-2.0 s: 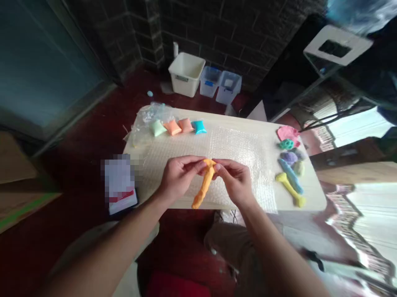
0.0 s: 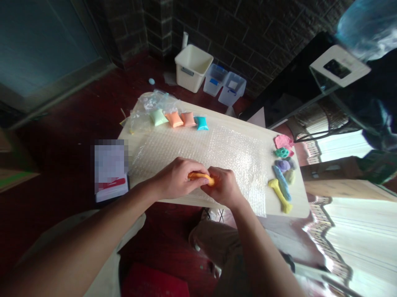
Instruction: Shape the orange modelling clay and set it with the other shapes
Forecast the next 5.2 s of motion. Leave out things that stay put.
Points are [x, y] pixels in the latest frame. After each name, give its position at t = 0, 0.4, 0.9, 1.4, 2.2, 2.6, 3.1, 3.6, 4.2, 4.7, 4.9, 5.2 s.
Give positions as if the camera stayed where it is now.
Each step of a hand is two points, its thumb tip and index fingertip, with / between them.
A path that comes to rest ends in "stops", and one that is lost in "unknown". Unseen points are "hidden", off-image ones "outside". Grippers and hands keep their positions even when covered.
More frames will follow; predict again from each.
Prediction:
orange modelling clay piece: [201, 177] [201, 177] [209, 180] [216, 176] [220, 164] [214, 165] [215, 142] [219, 133] [221, 142] [219, 148] [219, 148] [220, 145]
left hand: [209, 179]/[210, 181] [206, 180]/[208, 181] [215, 162]/[214, 171] [221, 158]/[218, 172] [213, 153]/[214, 147] [204, 142]/[204, 146] [216, 138]/[216, 139] [217, 141]/[216, 135] [220, 146]/[220, 140] [223, 147]/[220, 144] stops
right hand: [204, 182]/[210, 185] [202, 182]/[208, 184] [205, 172]/[216, 149] [210, 159]/[215, 150] [216, 138]/[223, 137] [205, 143]/[212, 140] [209, 152]/[217, 127] [219, 146]/[219, 134] [221, 149]/[223, 137] [226, 141]/[217, 141] [223, 143]/[215, 146] [227, 141]/[214, 142]

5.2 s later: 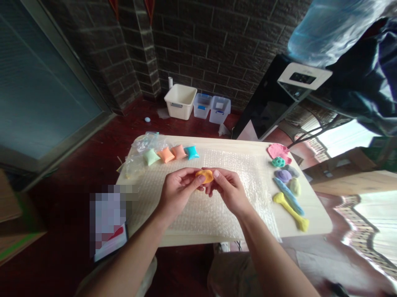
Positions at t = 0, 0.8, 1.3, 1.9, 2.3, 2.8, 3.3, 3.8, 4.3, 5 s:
orange modelling clay piece: [205, 177] [201, 190] [199, 180] [199, 180] [199, 175] [197, 190] [199, 186] stops
left hand: [207, 177]/[206, 173] [203, 183]/[204, 185] [206, 186]/[202, 176] [205, 187]/[200, 176] [199, 183]/[198, 176] [198, 181]/[199, 180] [197, 180]/[200, 178] [198, 183]/[202, 173] [203, 186]/[209, 184] [205, 190]/[205, 185]
right hand: [210, 173]/[200, 174] [202, 181]/[196, 185] [205, 175]/[199, 173] [202, 184]/[197, 173] [202, 184]/[202, 175] [202, 182]/[201, 175] [196, 200]/[201, 176] [198, 191]/[203, 176] [204, 191]/[200, 179] [205, 194]/[203, 180]

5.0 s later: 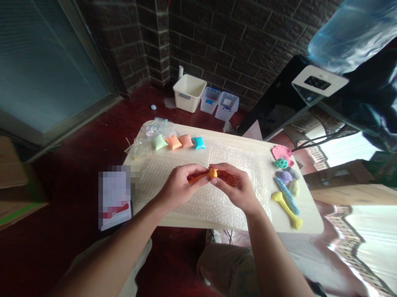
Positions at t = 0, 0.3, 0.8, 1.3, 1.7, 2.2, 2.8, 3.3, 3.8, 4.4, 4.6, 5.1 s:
orange modelling clay piece: [210, 174] [204, 190] [199, 166] [202, 167] [202, 173] [203, 173] [205, 176] [206, 179] [199, 165] [194, 163] stops
left hand: [213, 177]/[212, 173] [215, 180]/[213, 183] [206, 164]/[199, 163] [205, 160]/[206, 161] [206, 160]/[204, 163] [205, 159]/[203, 158] [211, 166]/[212, 168] [210, 169]/[213, 170] [209, 167]/[209, 165] [204, 164]/[204, 161] [206, 165]/[203, 159] [207, 166]/[203, 159]
right hand: [212, 180]/[212, 168] [218, 166]/[216, 158] [198, 178]/[197, 183] [202, 174]/[199, 186] [205, 174]/[197, 182] [203, 171]/[199, 180] [205, 169]/[199, 181] [207, 168]/[199, 184] [204, 172]/[202, 188] [201, 173]/[197, 184] [202, 173]/[199, 182] [200, 179]/[199, 179]

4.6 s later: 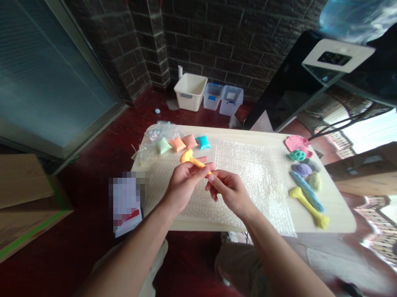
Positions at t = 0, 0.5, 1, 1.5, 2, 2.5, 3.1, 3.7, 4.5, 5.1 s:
orange modelling clay piece: [200, 164] [197, 164] [196, 165] [198, 168] [200, 167] [217, 176] [220, 178] [204, 178] [199, 177] [201, 175]
left hand: [211, 167]/[208, 160] [212, 167]/[209, 159] [210, 167]/[204, 158] [214, 172]/[210, 167] [210, 164]/[209, 164] [224, 182]/[217, 193] [223, 183]/[216, 194] [203, 157]/[205, 163] [197, 159]/[200, 156] [198, 155]/[211, 167]
right hand: [208, 175]/[206, 185] [206, 182]/[206, 181] [206, 183]/[210, 175] [210, 179]/[214, 171] [213, 176]/[215, 176] [218, 177]/[215, 161] [221, 172]/[219, 175] [210, 182]/[214, 178] [197, 189]/[199, 182] [200, 184]/[200, 174]

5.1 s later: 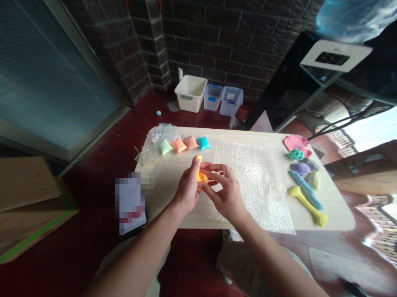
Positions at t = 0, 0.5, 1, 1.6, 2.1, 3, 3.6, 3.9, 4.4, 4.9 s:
orange modelling clay piece: [202, 175] [214, 178] [217, 182] [218, 182] [219, 174] [217, 177] [218, 176] [215, 180] [212, 168] [199, 170]
left hand: [198, 155]/[211, 167] [220, 170]/[214, 192] [227, 198]/[222, 191] [229, 194]/[213, 193] [221, 183]/[220, 182] [220, 186]/[210, 187] [212, 182]/[212, 185] [219, 188]/[214, 183] [213, 166]/[212, 173] [211, 161]/[206, 166]
right hand: [201, 184]/[200, 174] [224, 165]/[216, 162] [220, 172]/[220, 169] [224, 173]/[217, 162] [215, 173]/[221, 160] [216, 176]/[222, 165] [223, 163]/[222, 170] [215, 172]/[214, 166] [216, 172]/[215, 166] [206, 185]/[198, 171]

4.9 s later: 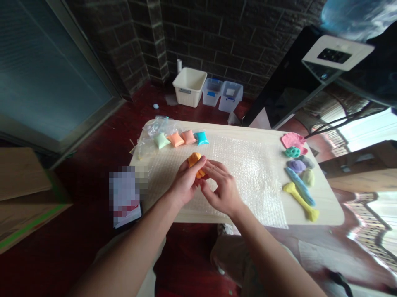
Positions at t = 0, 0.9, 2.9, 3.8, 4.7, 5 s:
orange modelling clay piece: [197, 164] [224, 166] [203, 170] [217, 181] [216, 176] [216, 176]
left hand: [209, 156]/[203, 161] [225, 181]/[229, 166] unknown
right hand: [203, 180]/[195, 165] [215, 159]/[217, 153] [206, 170]/[200, 154] [214, 161]/[218, 186] [216, 156]/[220, 179] [218, 159]/[215, 177]

